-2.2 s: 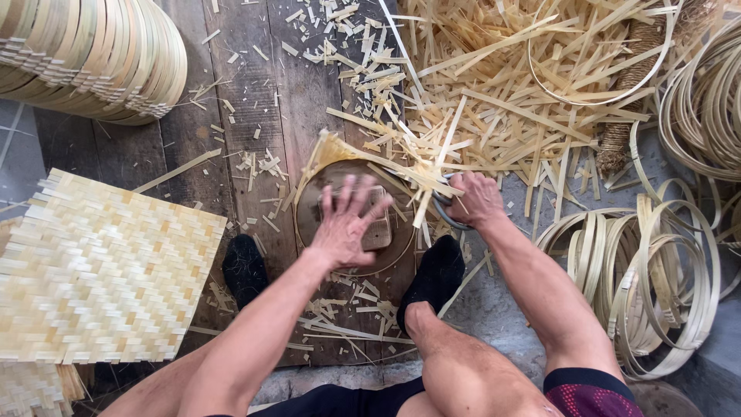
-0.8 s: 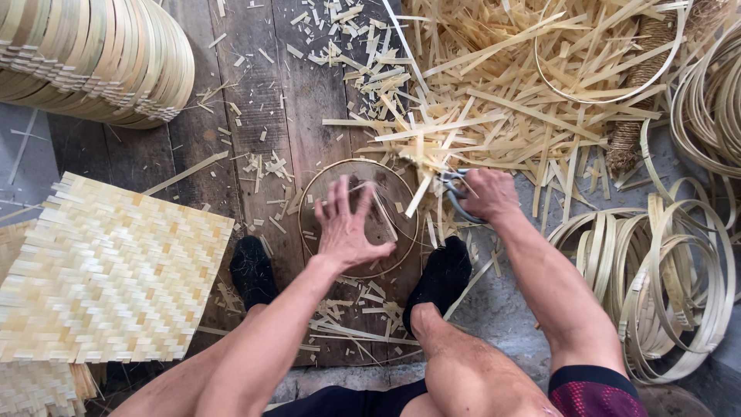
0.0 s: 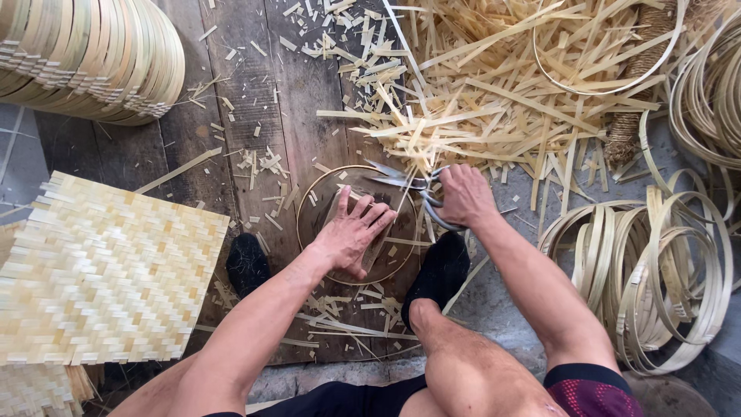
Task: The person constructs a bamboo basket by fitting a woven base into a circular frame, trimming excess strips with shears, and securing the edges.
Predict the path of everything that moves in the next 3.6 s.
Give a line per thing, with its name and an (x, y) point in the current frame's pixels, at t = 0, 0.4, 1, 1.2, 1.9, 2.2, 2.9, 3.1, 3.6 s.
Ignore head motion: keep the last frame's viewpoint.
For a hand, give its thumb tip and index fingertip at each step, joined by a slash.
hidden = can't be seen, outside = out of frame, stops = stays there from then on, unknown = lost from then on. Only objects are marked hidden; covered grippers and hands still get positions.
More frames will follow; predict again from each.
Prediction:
metal shears: (417, 185) (489, 151) (484, 156) stops
round wooden mold with block base: (355, 224) (361, 227) (361, 227) (361, 227) (356, 225) (355, 193) (347, 182) (353, 168) (396, 176)
round shallow bamboo basket: (355, 225) (356, 226) (365, 226) (361, 226) (354, 227) (355, 193) (346, 184) (337, 154) (379, 165)
left hand: (359, 278)/(392, 210) (384, 196)/(365, 156) (391, 172)/(383, 170) (368, 153)/(361, 148) (302, 204)/(301, 201) (320, 233)/(328, 234) (319, 226)/(316, 215) (306, 209)/(296, 179) (343, 179)/(343, 141)
right hand: (429, 203)/(452, 184) (469, 178)/(516, 167) (416, 209)/(420, 213) (414, 213)/(422, 212) (415, 220)/(415, 208) (404, 223)/(404, 231) (391, 218)/(399, 205) (367, 232)/(430, 150) (387, 218)/(434, 150)

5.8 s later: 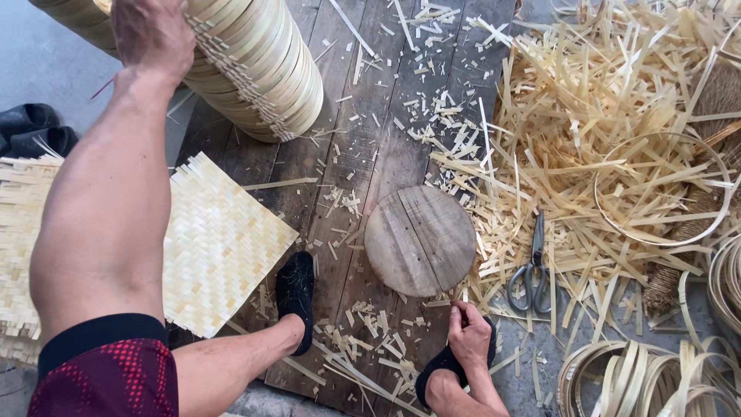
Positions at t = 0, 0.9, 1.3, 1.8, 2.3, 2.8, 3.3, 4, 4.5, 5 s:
square woven bamboo mat: (208, 243) (208, 243) (188, 234) (409, 244) (418, 251) (439, 242) (430, 240) (444, 241) stops
thin bamboo hoop: (662, 189) (662, 189) (662, 189) (662, 189) (662, 189) (662, 189) (679, 196) outside outside outside
left hand: (166, 5)/(178, 6) (272, 220)/(261, 163) (250, 283)/(246, 246) (368, 298)/(399, 278) (364, 245)/(353, 236) (417, 295)/(397, 293) (399, 300)/(396, 301) (470, 337)/(468, 344) (523, 223)/(523, 288) (459, 209)/(449, 262)
right hand: (454, 308)/(455, 302) (454, 305)/(454, 300) (451, 305)/(452, 299) (487, 288)/(473, 281) (471, 270)/(473, 263) (503, 263)/(507, 259) (608, 244)/(622, 233) outside (541, 310)/(539, 298) (477, 267)/(489, 257)

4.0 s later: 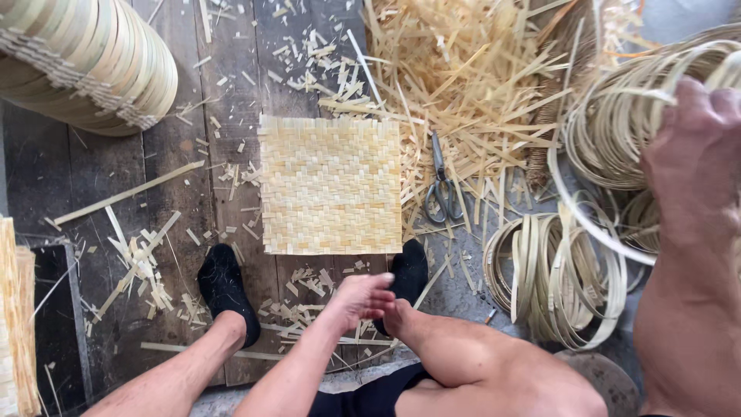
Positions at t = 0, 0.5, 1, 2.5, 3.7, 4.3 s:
thin bamboo hoop: (631, 176) (506, 378) (448, 323) (305, 193) (322, 193) (319, 192)
left hand: (384, 268)/(385, 274) (371, 146)/(395, 210) (318, 152)/(328, 209) (216, 170)/(239, 174) (269, 195)/(264, 187) (271, 195)/(266, 189)
right hand: (684, 107)/(690, 99) (411, 225)/(404, 215) (352, 205)/(358, 191) (402, 166)/(393, 168) (383, 184)/(390, 178) (384, 185)/(391, 180)

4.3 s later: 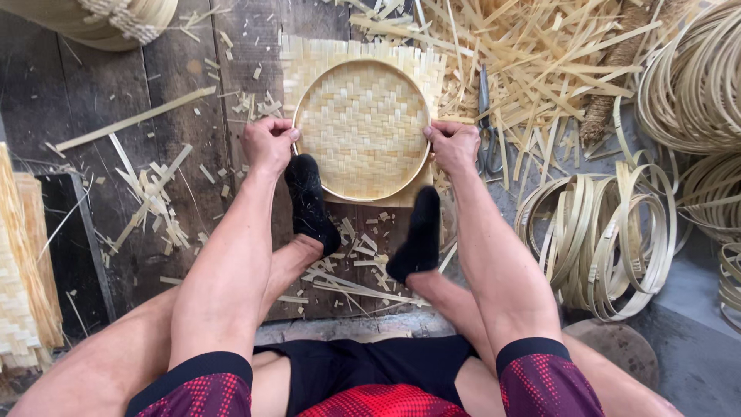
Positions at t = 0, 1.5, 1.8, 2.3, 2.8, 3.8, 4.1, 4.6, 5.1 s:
metal shears: (484, 122) (484, 122) (484, 122) (484, 122) (484, 122) (484, 122) (476, 127) (493, 164) (440, 153)
round wooden mold with block base: hidden hidden hidden hidden hidden (354, 138) (347, 147) (353, 134) (347, 157)
square woven bamboo mat: (362, 124) (366, 82) (366, 83) (372, 99) (373, 96) (378, 155) (364, 142) (367, 114) (355, 139)
thin bamboo hoop: (361, 130) (365, 126) (361, 129) (365, 135) (364, 133) (353, 152) (347, 151) (353, 137) (347, 158)
left hand: (297, 132)/(291, 125) (364, 55)/(361, 66) (366, 59)/(359, 68) (367, 62)/(359, 80) (342, 63)/(328, 89) (337, 186)/(352, 178) (351, 210)/(328, 158) (384, 182)/(357, 99) (384, 181)/(329, 125)
right hand: (426, 128)/(433, 123) (346, 150)/(347, 116) (381, 59)/(382, 61) (410, 71)/(406, 109) (410, 68)/(405, 106) (490, 167)/(497, 167) (462, 167)/(484, 151) (463, 189)/(466, 195) (436, 178)/(453, 163)

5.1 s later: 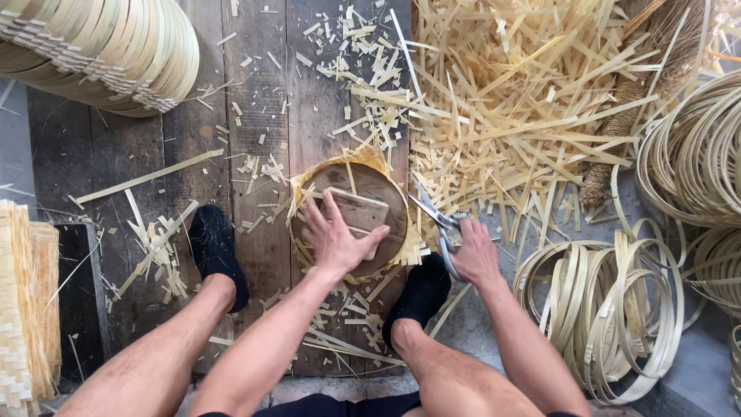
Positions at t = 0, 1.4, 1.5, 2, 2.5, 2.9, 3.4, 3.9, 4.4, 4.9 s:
metal shears: (441, 222) (439, 202) (422, 195) (428, 189) (421, 187) (431, 196) (422, 193) stops
thin bamboo hoop: (351, 218) (360, 217) (362, 218) (365, 218) (365, 220) (365, 220) (359, 220) stops
left hand: (386, 241)/(336, 187) (389, 243)/(349, 183) (389, 244)/(355, 183) (380, 255)/(373, 184) (362, 263)/(382, 192) (396, 242)/(360, 183) (377, 256)/(376, 188) (361, 266)/(389, 204) (389, 235)/(327, 188) (386, 249)/(341, 183)
right hand: (439, 240)/(457, 224) (445, 210)/(464, 205) (434, 203)/(454, 199) (431, 200)/(453, 192) (439, 203)/(453, 186) (439, 209)/(460, 193) (438, 205)/(453, 190) (427, 209)/(449, 190) (426, 215)/(450, 199) (434, 213)/(449, 198)

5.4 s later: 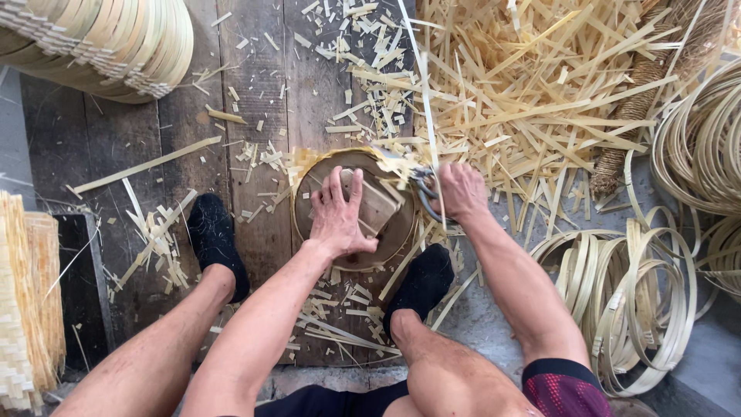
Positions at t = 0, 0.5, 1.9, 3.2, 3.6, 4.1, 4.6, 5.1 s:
metal shears: (417, 176) (426, 188) (421, 184) (486, 167) stops
round wooden mold with block base: (354, 210) (353, 213) (353, 216) (349, 219) (349, 219) (352, 214) (353, 202) (350, 190)
thin bamboo hoop: (354, 210) (353, 213) (354, 218) (352, 215) (349, 220) (352, 214) (353, 202) (349, 191)
left hand: (371, 250)/(359, 169) (361, 255)/(376, 178) (360, 260)/(385, 205) (317, 165)/(313, 163) (305, 191)/(297, 186) (303, 237)/(304, 243) (338, 253)/(335, 254) (328, 236)/(318, 226)
right hand: (438, 189)/(452, 181) (447, 187)/(454, 181) (439, 195)/(451, 176) (405, 226)/(414, 227) (402, 229)/(409, 229) (403, 226)/(411, 228) (408, 220)/(411, 220) (378, 230)/(414, 173)

